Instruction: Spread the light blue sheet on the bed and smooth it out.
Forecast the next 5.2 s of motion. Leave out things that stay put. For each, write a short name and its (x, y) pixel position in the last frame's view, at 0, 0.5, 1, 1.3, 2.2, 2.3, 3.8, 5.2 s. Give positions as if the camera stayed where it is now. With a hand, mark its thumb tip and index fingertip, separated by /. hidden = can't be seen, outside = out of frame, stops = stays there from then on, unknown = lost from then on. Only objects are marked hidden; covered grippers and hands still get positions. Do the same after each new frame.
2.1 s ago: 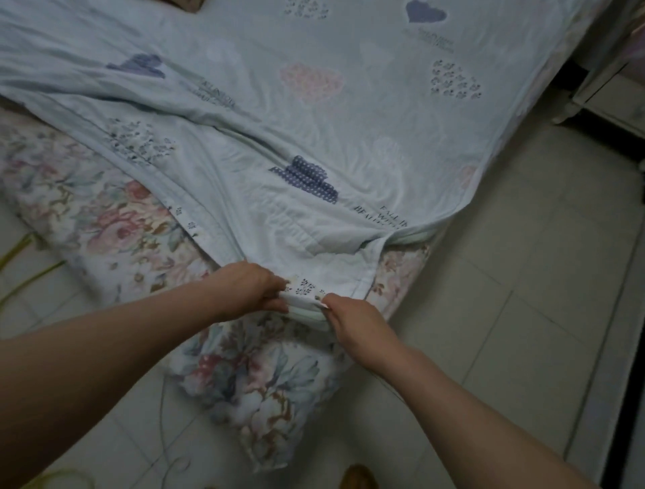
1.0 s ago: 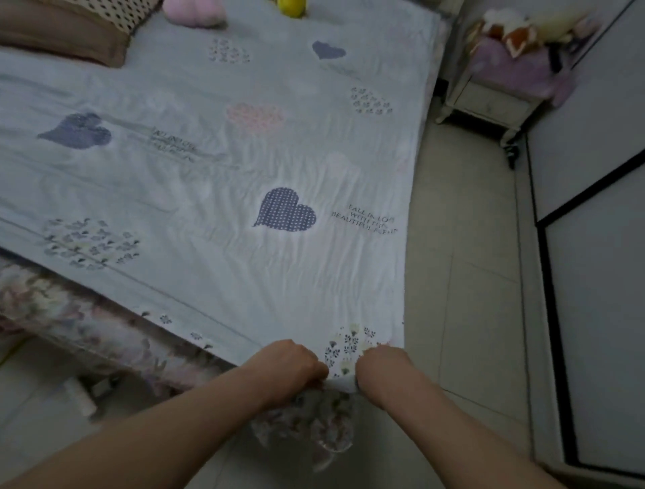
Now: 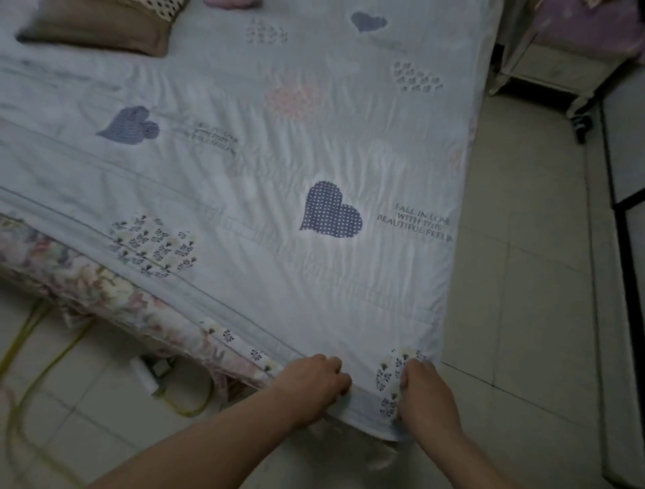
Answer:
light blue heart-print sheet: (272, 151) (201, 125) (214, 145) (204, 150) (175, 120) (171, 117) (160, 108) (144, 115)
left hand: (336, 391)/(344, 380) (145, 324)/(165, 302) (144, 297)/(168, 275) (157, 279)/(167, 278) (111, 259)/(107, 249) (90, 258)/(102, 246) (64, 248)/(91, 235) (75, 245)/(89, 246)
right hand: (410, 388)/(405, 381) (215, 299)/(211, 295) (182, 308)/(189, 288) (184, 299)/(185, 298) (118, 255)/(117, 263) (111, 252)/(114, 253) (78, 252)/(90, 241) (88, 252)/(75, 242)

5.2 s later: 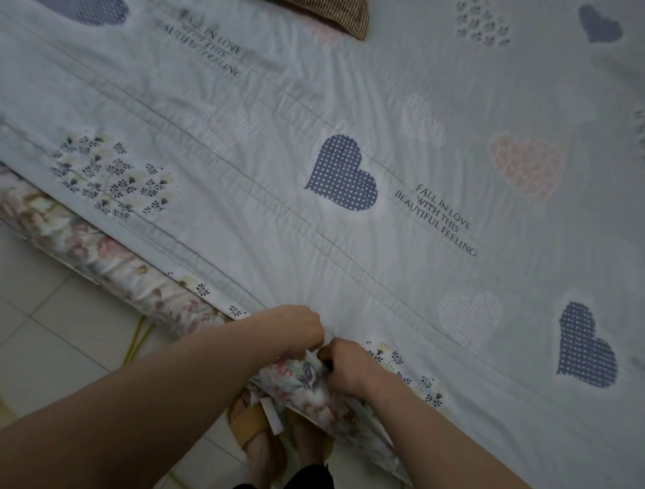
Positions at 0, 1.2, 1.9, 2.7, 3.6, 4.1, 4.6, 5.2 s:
light blue heart-print sheet: (403, 181) (402, 190) (370, 151) (326, 150) (260, 116) (250, 114) (247, 97) (207, 67)
left hand: (303, 347)/(309, 341) (280, 395)/(283, 383) (268, 371)/(268, 364) (109, 273)/(116, 275) outside outside outside outside
right hand: (332, 370)/(336, 372) (310, 406)/(319, 413) (292, 374)/(287, 385) (156, 329)/(147, 295) (29, 178)/(27, 143) outside outside outside

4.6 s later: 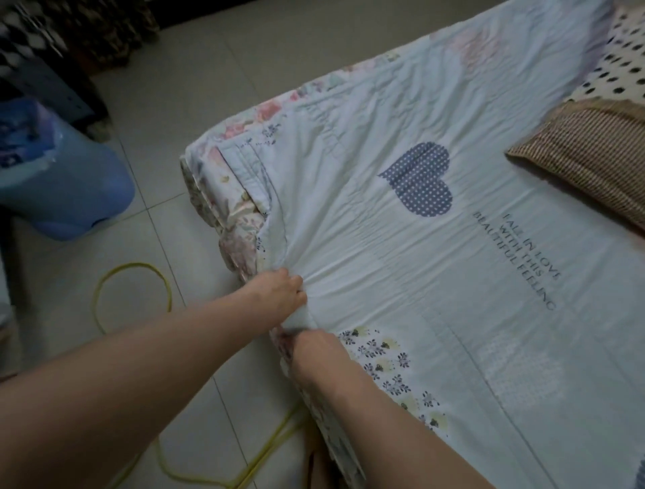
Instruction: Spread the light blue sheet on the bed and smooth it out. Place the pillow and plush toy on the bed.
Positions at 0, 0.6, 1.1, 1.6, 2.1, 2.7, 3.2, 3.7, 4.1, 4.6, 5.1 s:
light blue heart-print sheet: (494, 252) (464, 210) (450, 212) (485, 243) outside stops
polka-dot pillow with brown checked ends: (605, 116) (605, 116) (605, 116) (605, 116) (605, 116) (616, 123) (614, 151) (576, 251) (533, 326) (501, 333) outside
left hand: (282, 305)/(297, 293) (235, 160)/(252, 161) (182, 151)/(190, 162) (306, 229)/(306, 205) (580, 187)/(617, 134) (563, 173)/(629, 151) (562, 208)/(631, 196) (520, 355)/(569, 349) (611, 354)/(585, 295) (612, 312)/(579, 221) unknown
right hand: (287, 354)/(289, 341) (261, 232)/(266, 211) (209, 220)/(207, 191) (293, 257)/(313, 222) outside (627, 220)/outside (643, 257)/(641, 221) (601, 413)/(572, 379) outside (643, 323)/outside unknown

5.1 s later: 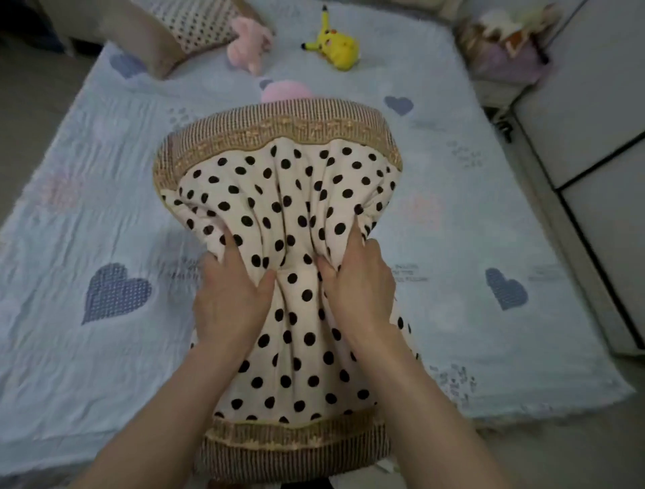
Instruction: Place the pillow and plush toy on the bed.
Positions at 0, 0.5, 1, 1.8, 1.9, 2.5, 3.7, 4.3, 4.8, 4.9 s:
polka-dot pillow with brown checked ends: (292, 282) (395, 346) outside outside outside outside outside (620, 71) (555, 35) (537, 43)
left hand: (271, 265)/(222, 223) (446, 443)/(375, 296) outside outside outside outside outside outside outside outside
right hand: (316, 247)/(351, 208) outside unknown

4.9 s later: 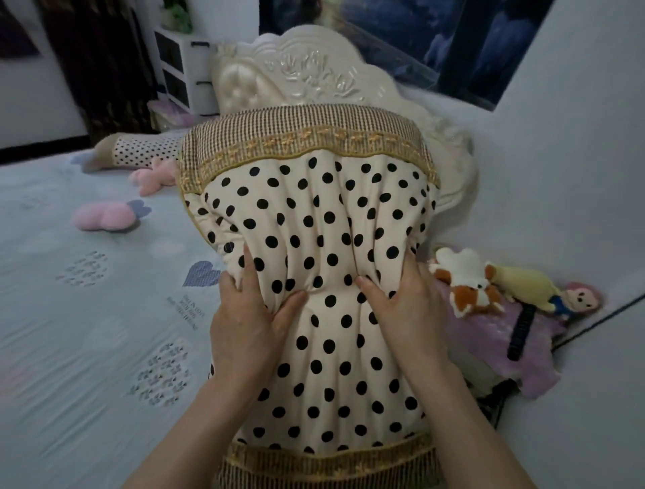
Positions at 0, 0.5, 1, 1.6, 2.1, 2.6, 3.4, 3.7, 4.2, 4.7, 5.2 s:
polka-dot pillow with brown checked ends: (322, 297) (272, 290) (255, 311) stops
left hand: (306, 288)/(248, 246) (244, 231)/(187, 219) (243, 236)/(212, 226) (202, 222)/(184, 212) (216, 250)/(201, 243) (244, 290)/(234, 279) (269, 362)/(267, 332) (246, 307)/(229, 299) (243, 283)/(227, 273) (221, 266)/(209, 261) (213, 249)/(199, 252)
right hand: (357, 275)/(396, 237) (290, 211)/(312, 179) (267, 219)/(266, 198) (217, 216)/(218, 200) (226, 238)/(227, 227) (245, 280)/(243, 268) (277, 341)/(261, 323) (255, 286)/(256, 274) (242, 272)/(245, 258) (231, 263)/(233, 252) (221, 242)/(226, 239)

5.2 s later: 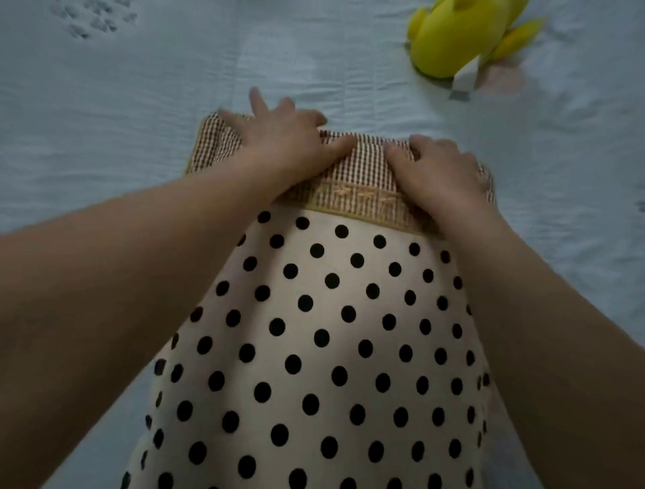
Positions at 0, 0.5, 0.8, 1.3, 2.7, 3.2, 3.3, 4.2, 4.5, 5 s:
polka-dot pillow with brown checked ends: (328, 348) (322, 338) (321, 338) (314, 387) (314, 387) (314, 387) (313, 389) (457, 392) outside outside
left hand: (356, 139)/(323, 118) (291, 126)/(286, 119) (270, 160)/(261, 138) (300, 253)/(284, 186) outside outside outside/(281, 480) outside/(385, 316) outside outside
right hand: (392, 135)/(412, 129) (435, 125)/(426, 135) (443, 202)/(458, 180) (411, 275)/(442, 226) outside outside outside outside outside outside

